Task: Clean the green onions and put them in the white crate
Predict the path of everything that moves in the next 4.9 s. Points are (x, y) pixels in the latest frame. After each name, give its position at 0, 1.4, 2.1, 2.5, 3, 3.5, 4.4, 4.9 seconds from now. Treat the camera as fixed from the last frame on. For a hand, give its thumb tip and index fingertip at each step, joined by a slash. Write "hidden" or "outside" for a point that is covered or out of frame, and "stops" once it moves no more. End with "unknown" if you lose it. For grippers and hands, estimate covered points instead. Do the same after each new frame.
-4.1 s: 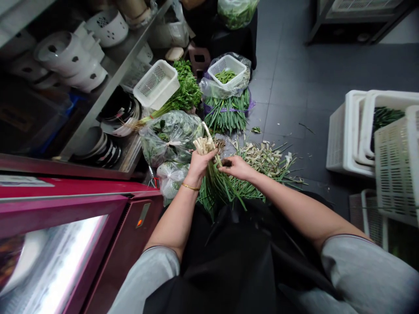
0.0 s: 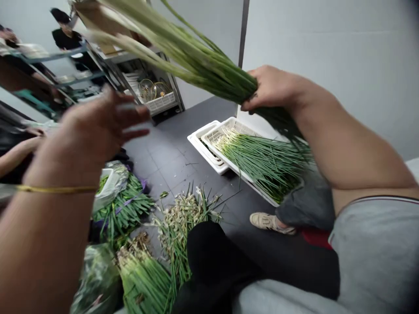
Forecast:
bunch of unpeeled green onions: hidden hidden (137, 271) (137, 272) (138, 270) (115, 295) (107, 286) (115, 264)
left hand: (118, 106)/(136, 114) (114, 277)/(115, 284) (129, 268)/(122, 271) (126, 266)/(122, 269) (130, 266)/(128, 267) (110, 287)/(111, 282) (90, 302)/(99, 287) (93, 286)/(103, 272)
right hand: (241, 110)/(240, 102) (176, 197)/(174, 193) (168, 229)/(168, 229) (165, 233)/(166, 231) (166, 231)/(167, 231) (120, 282)/(119, 265) (81, 292)/(80, 281) (94, 269)/(101, 260)

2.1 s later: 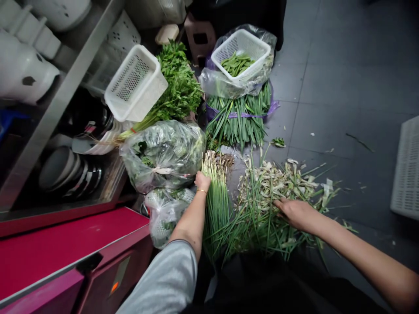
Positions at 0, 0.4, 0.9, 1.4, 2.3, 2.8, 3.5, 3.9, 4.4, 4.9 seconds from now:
bunch of unpeeled green onions: (213, 188) (212, 188) (213, 187) (208, 213) outside outside (259, 286) (260, 298) (260, 301) (270, 282)
left hand: (210, 179)/(204, 174) (210, 176)/(205, 173) (210, 178)/(208, 175) (209, 204)/(209, 198) outside (260, 303)/(258, 261) (249, 266)/(243, 232) (239, 266)/(232, 237) (246, 275)/(241, 228) (217, 233)/(222, 218)
right hand: (280, 213)/(277, 209) (278, 216)/(275, 211) (277, 213)/(274, 209) (234, 241)/(234, 210) unknown

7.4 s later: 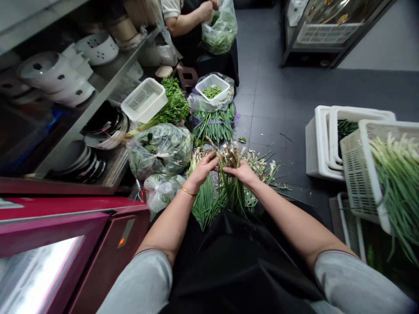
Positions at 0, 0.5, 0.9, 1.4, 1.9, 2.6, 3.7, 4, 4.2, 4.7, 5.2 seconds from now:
bunch of unpeeled green onions: (232, 175) (259, 161) (269, 161) (277, 158) (238, 166) (239, 165) (236, 165) (223, 171) (225, 170) (230, 169) (236, 171)
small bunch of peeled green onions: hidden (199, 178) (195, 177) (183, 173) (211, 178) (203, 167) (180, 166) (198, 173) (200, 175) (196, 170) (202, 175)
left hand: (223, 161)/(225, 157) (211, 173)/(220, 168) (213, 169)/(216, 166) (195, 164)/(197, 163) (231, 172)/(228, 168) (214, 157)/(213, 159) (185, 151)/(182, 155) (212, 162)/(208, 164) (214, 167)/(212, 165) (203, 160)/(204, 165) (216, 166)/(215, 171)
right hand: (220, 170)/(221, 166) (251, 146)/(255, 145) (260, 144)/(264, 143) (271, 142)/(275, 140) (230, 156)/(233, 153) (233, 152)/(235, 149) (221, 157)/(221, 154) (211, 164)/(215, 162) (215, 159)/(218, 159) (218, 161)/(219, 159) (223, 162)/(226, 161)

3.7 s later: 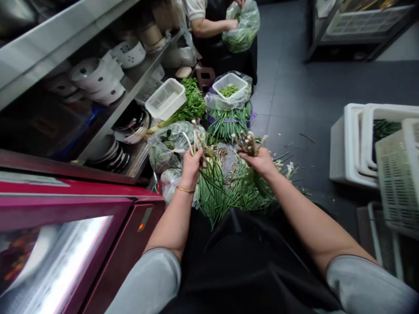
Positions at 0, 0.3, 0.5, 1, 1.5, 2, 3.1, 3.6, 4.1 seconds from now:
bunch of unpeeled green onions: (252, 162) (240, 167) (241, 166) (247, 166) (253, 168) (303, 150) (243, 169) (252, 165) (274, 166)
small bunch of peeled green onions: (198, 160) (215, 168) (217, 170) (213, 165) (218, 171) (216, 172) (196, 162) (199, 164) (197, 161)
left hand: (203, 146)/(199, 151) (229, 158)/(224, 160) (231, 163)/(228, 161) (220, 155)/(220, 160) (233, 162)/(231, 168) (231, 174)/(226, 176) (198, 149)/(199, 154) (212, 153)/(212, 152) (208, 153)/(204, 153)
right hand: (237, 154)/(237, 151) (228, 160)/(231, 158) (232, 155)/(234, 155) (235, 157)/(236, 155) (239, 158)/(243, 158) (294, 133)/(295, 135) (232, 163)/(233, 161) (236, 155)/(235, 151) (259, 164)/(261, 163)

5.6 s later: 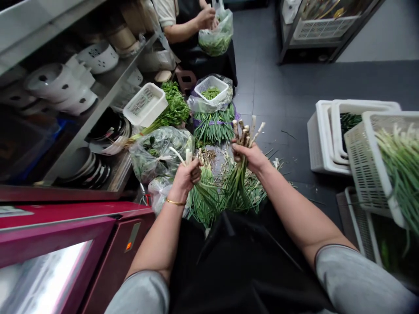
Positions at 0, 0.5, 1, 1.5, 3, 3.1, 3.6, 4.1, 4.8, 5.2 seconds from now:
bunch of unpeeled green onions: (240, 164) (233, 166) (239, 165) (234, 173) (273, 164) (269, 163) (245, 162) (237, 167) (227, 175) (232, 174)
small bunch of peeled green onions: (194, 174) (209, 174) (200, 167) (202, 169) (198, 172) (203, 171) (203, 172) (211, 175) (203, 169) (201, 171)
left hand: (204, 160)/(205, 166) (228, 169)/(225, 163) (211, 159)/(206, 163) (214, 156)/(211, 163) (207, 173)/(207, 172) (212, 177)/(212, 175) (213, 165)/(214, 175) (227, 171)/(224, 167) (216, 158)/(212, 158) (217, 164)/(212, 165)
right hand: (229, 146)/(230, 144) (225, 154)/(222, 148) (226, 163)/(227, 157) (219, 169)/(222, 167) (258, 149)/(260, 147) (252, 149)/(251, 145) (234, 146)/(232, 144) (227, 152)/(224, 151) (218, 171)/(220, 169) (216, 167)/(218, 164)

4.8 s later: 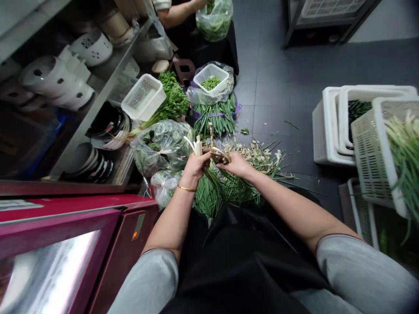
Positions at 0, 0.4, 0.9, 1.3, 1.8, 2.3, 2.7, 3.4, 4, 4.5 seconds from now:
bunch of unpeeled green onions: (227, 167) (232, 167) (238, 165) (265, 162) (267, 162) (270, 157) (234, 167) (236, 163) (294, 147) (243, 163)
small bunch of peeled green onions: (202, 162) (201, 164) (203, 163) (187, 162) (210, 160) (204, 160) (210, 164) (209, 168) (204, 169) (207, 166)
left hand: (215, 151)/(212, 151) (217, 157)/(212, 158) (214, 160)/(213, 160) (188, 154)/(187, 153) (225, 158)/(223, 157) (216, 156)/(214, 153) (224, 153)/(219, 154) (225, 164)/(223, 152) (216, 172)/(217, 169) (218, 170)/(218, 169)
right hand: (218, 164)/(220, 162) (216, 160)/(218, 157) (222, 164)/(226, 161) (253, 164)/(253, 160) (255, 168)/(254, 164) (256, 159)/(256, 156) (222, 165)/(228, 165) (223, 160)/(225, 158) (295, 115)/(292, 127) (226, 160)/(232, 159)

